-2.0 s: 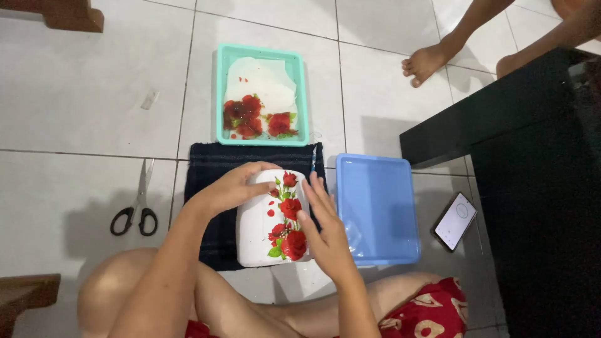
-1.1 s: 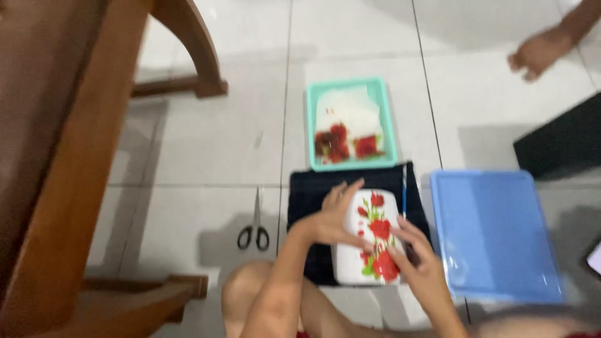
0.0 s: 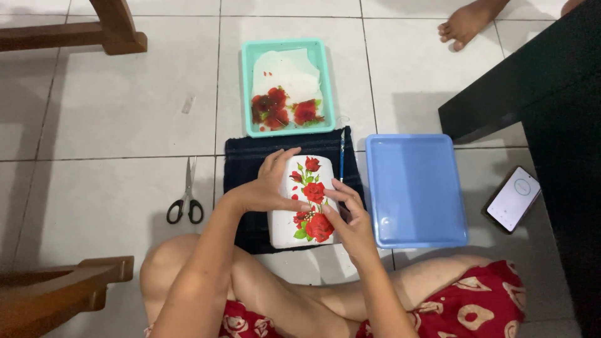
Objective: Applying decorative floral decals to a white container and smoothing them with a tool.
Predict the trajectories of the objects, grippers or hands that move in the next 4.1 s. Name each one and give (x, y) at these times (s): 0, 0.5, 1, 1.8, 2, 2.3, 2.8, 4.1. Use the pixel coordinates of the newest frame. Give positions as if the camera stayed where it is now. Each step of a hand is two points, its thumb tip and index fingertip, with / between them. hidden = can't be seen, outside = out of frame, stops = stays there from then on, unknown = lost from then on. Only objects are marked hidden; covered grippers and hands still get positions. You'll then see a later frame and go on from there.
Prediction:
left hand: (309, 214)/(298, 150) (311, 206)/(298, 149) (303, 206)/(295, 150) (300, 186)/(297, 155) (298, 202)/(295, 152) (297, 203)/(293, 150) (299, 208)/(296, 157) (296, 212)/(293, 159)
right hand: (321, 207)/(323, 192) (328, 205)/(325, 191) (329, 213)/(327, 193) (331, 211)/(332, 189) (322, 214)/(329, 187) (322, 224)/(328, 185) (316, 229)/(327, 192) (321, 217)/(336, 189)

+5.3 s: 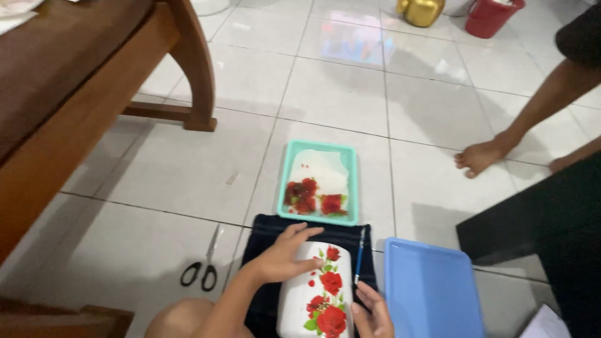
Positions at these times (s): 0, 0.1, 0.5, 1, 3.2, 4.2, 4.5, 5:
white container with red rose decals: (317, 291) (319, 289) (330, 275) (327, 284) outside (317, 286) stops
left hand: (317, 264)/(318, 231) (318, 259)/(321, 230) (313, 258)/(316, 235) (318, 264)/(325, 240) outside (322, 267)/(315, 237) (318, 291)/(317, 231) (321, 285)/(315, 230)
right hand: (355, 309)/(360, 288) (351, 307)/(355, 286) (356, 296)/(355, 280) (353, 301)/(358, 287) outside (345, 305)/(345, 283) (341, 302)/(348, 279) (340, 301)/(347, 278)

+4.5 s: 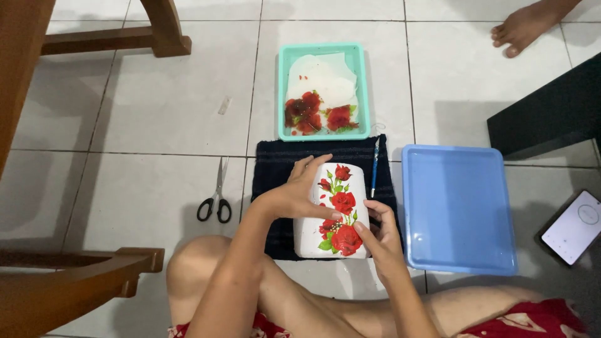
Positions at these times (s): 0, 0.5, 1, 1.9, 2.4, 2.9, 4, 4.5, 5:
left hand: (333, 220)/(327, 156) (334, 213)/(325, 155) (322, 177)/(326, 167) (322, 175)/(329, 160) (327, 174)/(332, 160) (321, 170)/(323, 156) (318, 180)/(324, 161) (324, 182)/(319, 154) (326, 166)/(330, 166)
right hand: (358, 227)/(365, 203) (357, 227)/(364, 202) (366, 220)/(364, 198) (366, 221)/(366, 198) (367, 218)/(369, 194) (369, 223)/(369, 197) (370, 230)/(372, 204) (342, 262)/(368, 204) (336, 258)/(370, 201)

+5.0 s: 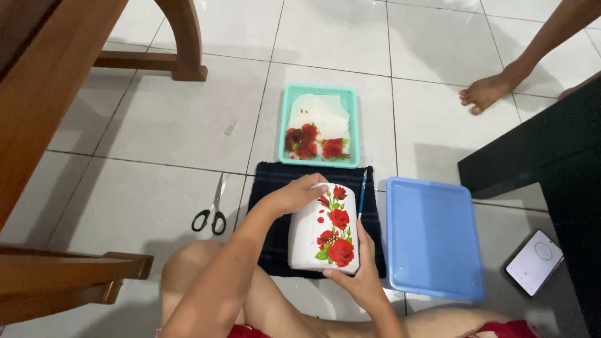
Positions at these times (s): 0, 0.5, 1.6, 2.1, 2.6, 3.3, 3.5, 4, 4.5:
white container with red rose decals: (324, 227) (325, 231) (328, 219) (329, 220) (329, 220) (329, 220) (329, 220) (331, 225) (327, 244)
left hand: (321, 189)/(325, 190) (324, 190)/(328, 192) (336, 178)/(330, 180) (325, 167)/(325, 163) (307, 176)/(310, 159) outside (307, 331)/(303, 319) (324, 188)/(322, 179) (329, 188)/(332, 196)
right hand: (324, 273)/(358, 223) (315, 278)/(362, 225) (353, 212)/(358, 190) (388, 260)/(398, 242) (334, 317)/(336, 315) (321, 315)/(326, 318) (316, 315)/(325, 320) (367, 285)/(365, 301) (361, 231)/(367, 217)

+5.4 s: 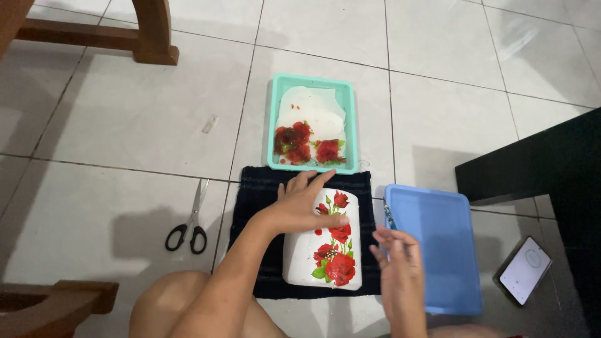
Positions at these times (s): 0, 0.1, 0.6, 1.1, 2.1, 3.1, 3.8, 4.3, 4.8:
blue craft knife: (391, 223) (385, 243) (377, 240) (376, 243) (376, 240) (385, 245) (387, 252) (399, 267) (380, 250)
left hand: (343, 223)/(329, 173) (344, 238)/(334, 175) (333, 250)/(333, 178) (332, 250)/(333, 179) (329, 262)/(334, 180) (334, 193)/(327, 163) (323, 197)/(328, 193) (337, 209)/(330, 210) (334, 201)/(323, 196)
right hand: (396, 243)/(391, 233) (368, 249)/(377, 233) (349, 253)/(373, 230) (340, 269)/(372, 232) (352, 254)/(373, 229) (374, 247)/(381, 238) (382, 241)/(381, 231) (393, 253)/(392, 246) (365, 239)/(368, 234)

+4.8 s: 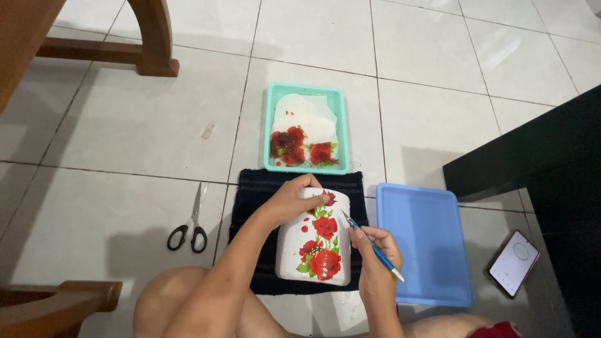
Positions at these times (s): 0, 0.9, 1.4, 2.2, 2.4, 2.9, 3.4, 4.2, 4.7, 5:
blue craft knife: (374, 247) (364, 241) (362, 247) (372, 264) (379, 272) (394, 230) (380, 207) (381, 195) (374, 232) (372, 233)
right hand: (358, 235)/(360, 231) (349, 227)/(352, 233) (346, 232)/(351, 238) (355, 251)/(359, 255) (363, 263)/(366, 262) (382, 227)/(381, 220) (362, 206)/(368, 205) (364, 193)/(370, 194) (356, 220)/(364, 229) (353, 219)/(359, 229)

